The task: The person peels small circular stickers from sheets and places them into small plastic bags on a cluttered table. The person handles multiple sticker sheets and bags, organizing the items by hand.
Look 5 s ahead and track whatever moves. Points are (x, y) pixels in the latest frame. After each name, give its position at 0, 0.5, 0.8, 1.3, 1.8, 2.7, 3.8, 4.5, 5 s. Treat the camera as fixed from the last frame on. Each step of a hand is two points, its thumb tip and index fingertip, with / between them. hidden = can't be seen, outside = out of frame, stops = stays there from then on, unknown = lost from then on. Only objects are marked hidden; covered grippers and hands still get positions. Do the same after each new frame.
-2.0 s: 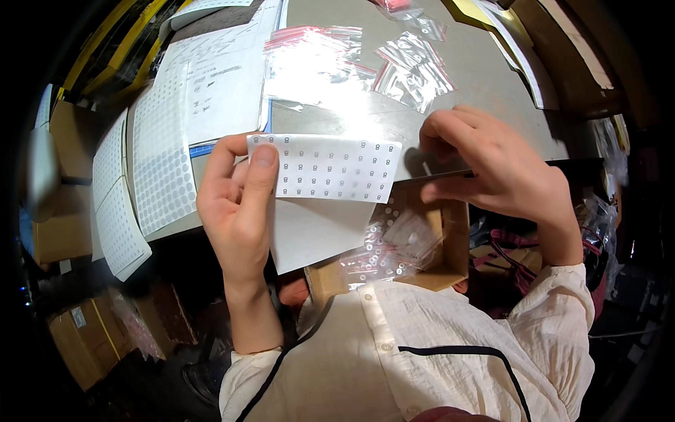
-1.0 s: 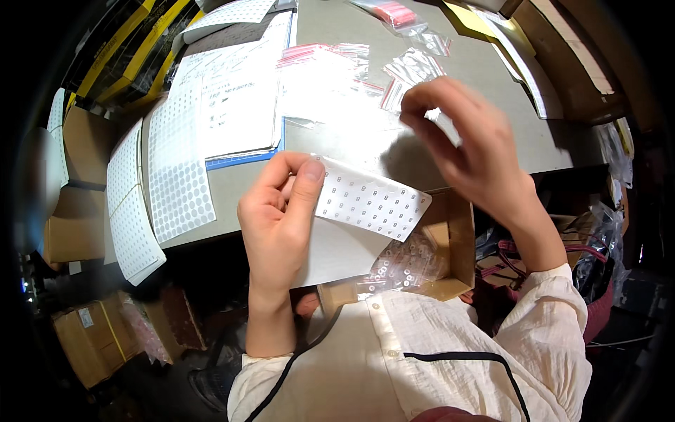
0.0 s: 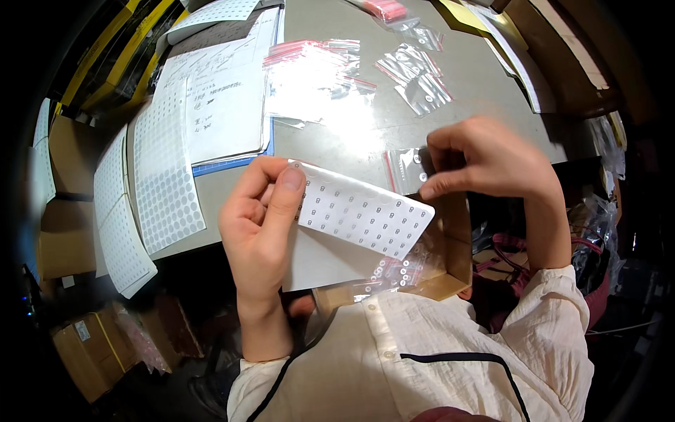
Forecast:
folded white sticker sheet printed with 8s: (348, 226) (338, 219) (335, 220) (331, 231) (343, 222) (352, 218) stops
small clear zip bag of washers: (425, 95) (423, 110) (416, 117) (437, 232) hidden hidden hidden hidden hidden
small clear zip bag of washers: (394, 66) (394, 66) (394, 66) (394, 66) (394, 66) (413, 117) hidden hidden hidden
left hand: (293, 171)/(302, 175) (241, 171)/(269, 163) (240, 175)/(269, 167) (238, 171)/(264, 163) (307, 169)/(321, 159) (304, 167)/(317, 163) (339, 189)/(320, 163) (341, 185)/(327, 188) (337, 177)/(325, 176)
right hand: (431, 185)/(450, 164) (443, 118)/(434, 104) (423, 109)/(421, 97) (436, 224)/(444, 188) (341, 157)/(331, 139) (436, 124)/(442, 119) (400, 186)/(390, 145) (403, 166)/(399, 141) (402, 168)/(397, 153)

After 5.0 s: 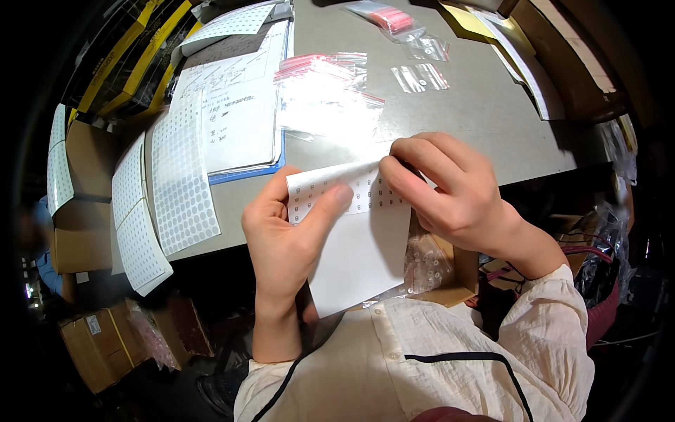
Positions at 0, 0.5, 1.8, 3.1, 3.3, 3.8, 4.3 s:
folded white sticker sheet printed with 8s: (353, 230) (351, 220) (350, 216) (345, 214) (345, 214) (344, 211) (340, 208)
small clear zip bag of washers: (432, 77) (425, 77) hidden (438, 141) stops
small clear zip bag of washers: (408, 79) (408, 79) (427, 109) (425, 95) stops
left hand: (342, 189)/(332, 188) (340, 186)/(330, 181) (333, 189)/(320, 188) (327, 190)/(312, 188) (326, 187)/(312, 187) (325, 186)/(308, 189) (318, 188)/(302, 186)
right hand: (406, 180)/(399, 166) (433, 79)/(429, 81) (436, 116)/(454, 101) (420, 66)/(435, 53) (435, 34)/(427, 23) (430, 32)/(422, 18) (432, 43)/(440, 20)

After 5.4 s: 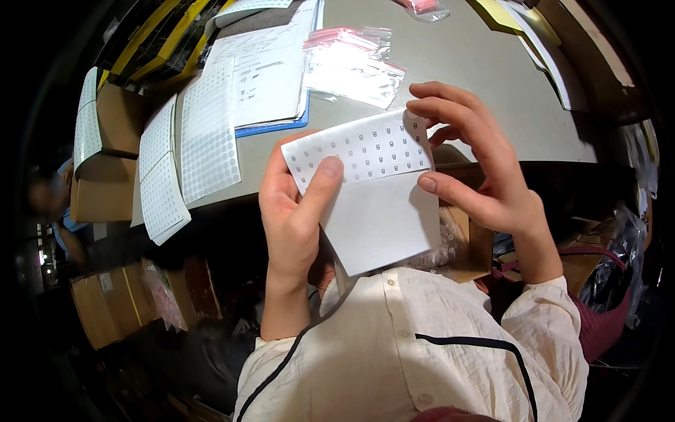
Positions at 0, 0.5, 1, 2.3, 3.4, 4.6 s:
folded white sticker sheet printed with 8s: (371, 190) (371, 186) (371, 190) (439, 137) (444, 127) (223, 100)
long printed sticker sheet: (551, 61) (551, 61) (551, 61) (551, 61) (551, 61) (545, 47)
left hand: (330, 159)/(323, 137) (327, 157)/(321, 137) (335, 161)/(325, 139) (229, 104)/(231, 85) (327, 64)/(327, 42) (190, 88)/(180, 74)
right hand: (431, 175)/(422, 114) (436, 175)/(428, 155) (426, 169)/(416, 132) (479, 104)/(472, 75) (491, 91)/(482, 65) (561, 77)/(566, 79)

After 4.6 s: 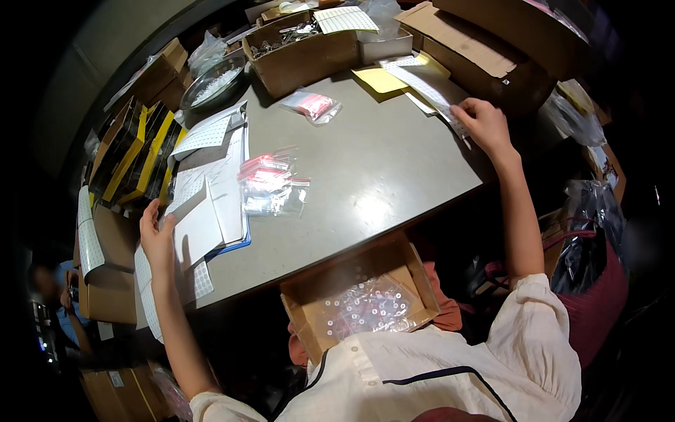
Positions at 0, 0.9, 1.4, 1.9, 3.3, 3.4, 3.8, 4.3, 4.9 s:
mostly used translucent sticker sheet: hidden (318, 146) (317, 151) (311, 150) (307, 156) (310, 160) (317, 166) (362, 205) (351, 291)
long printed sticker sheet: (432, 90) (442, 97) (443, 98) (442, 95) stops
left hand: (167, 215)/(157, 203) (298, 198)/(305, 182) (300, 201)/(308, 189) (295, 207)/(301, 185) (290, 207)/(296, 181) (292, 205)/(296, 179) (296, 204)/(301, 179) (331, 255)/(278, 184) (317, 311)/(283, 259)
right hand: (455, 109)/(464, 107) (456, 157)/(455, 138) (472, 149)/(464, 134) (475, 147)/(458, 125) (463, 150)/(445, 110) (438, 153)/(427, 125) (388, 209)/(384, 184) (427, 235)/(419, 207) (411, 331)/(404, 279)

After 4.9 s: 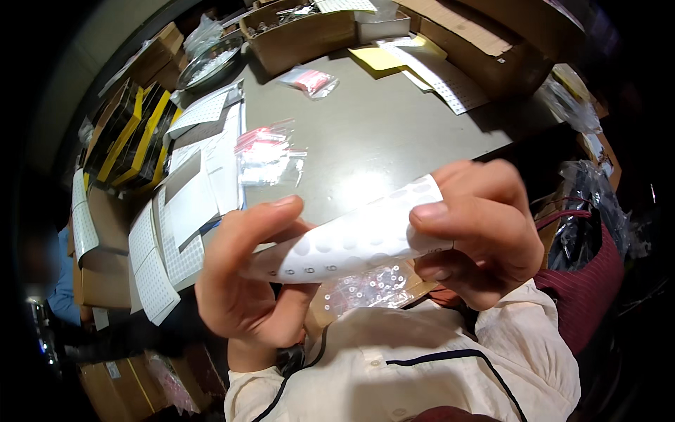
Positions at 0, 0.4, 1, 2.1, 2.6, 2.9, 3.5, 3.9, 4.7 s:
mostly used translucent sticker sheet: (353, 237) (297, 285) (279, 256) (287, 246) (298, 243) (297, 244) (288, 245) stops
small clear zip bag of washers: hidden hidden hidden (310, 163) (378, 122) stops
small clear zip bag of washers: hidden hidden hidden hidden hidden hidden hidden (300, 138) (347, 143)
left hand: (316, 269)/(284, 202) (282, 284)/(253, 225) (262, 241)/(250, 220) (271, 223)/(273, 208) (286, 215)/(284, 204) (287, 216)/(284, 200) (266, 212)/(269, 207) (262, 212)/(272, 203) (261, 211)/(277, 199)
right hand: (416, 281)/(409, 215) (327, 255)/(312, 193) (310, 198)/(309, 185) (333, 159)/(337, 149) (306, 193)/(294, 180) (312, 196)/(301, 186) (306, 172)/(295, 167) (309, 143)/(313, 128) (340, 120)/(330, 119)

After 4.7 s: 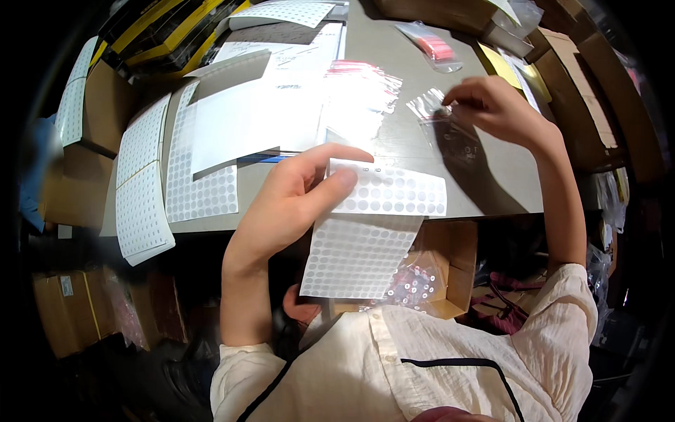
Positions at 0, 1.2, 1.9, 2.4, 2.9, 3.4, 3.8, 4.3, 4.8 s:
mostly used translucent sticker sheet: (369, 227) (391, 231) (383, 238) (399, 247) (378, 236) (363, 237) (361, 235) (366, 234) (420, 168)
small clear zip bag of washers: (454, 135) (469, 134) (495, 134) stops
small clear zip bag of washers: (428, 105) (455, 110) stops
small clear zip bag of washers: hidden hidden (416, 143) (428, 135) (428, 135) (439, 139) (446, 145) stops
small clear zip bag of washers: hidden hidden hidden hidden hidden (402, 129) (389, 123) (415, 130) (413, 127)
left hand: (358, 173)/(372, 163) (374, 180)/(373, 177) (358, 181)/(357, 182) (394, 194)/(385, 195) (358, 175)/(353, 184) (351, 175)/(344, 184) (352, 176)/(348, 181) (344, 176)/(340, 185) (342, 127)/(357, 150)
right hand: (462, 109)/(447, 101) (482, 146)/(478, 130) (435, 184)/(409, 147) (434, 201)/(434, 185) (444, 179)/(443, 165) (450, 130)/(457, 117) (419, 129)/(407, 115) (427, 110)/(444, 95) (484, 129)/(470, 134)

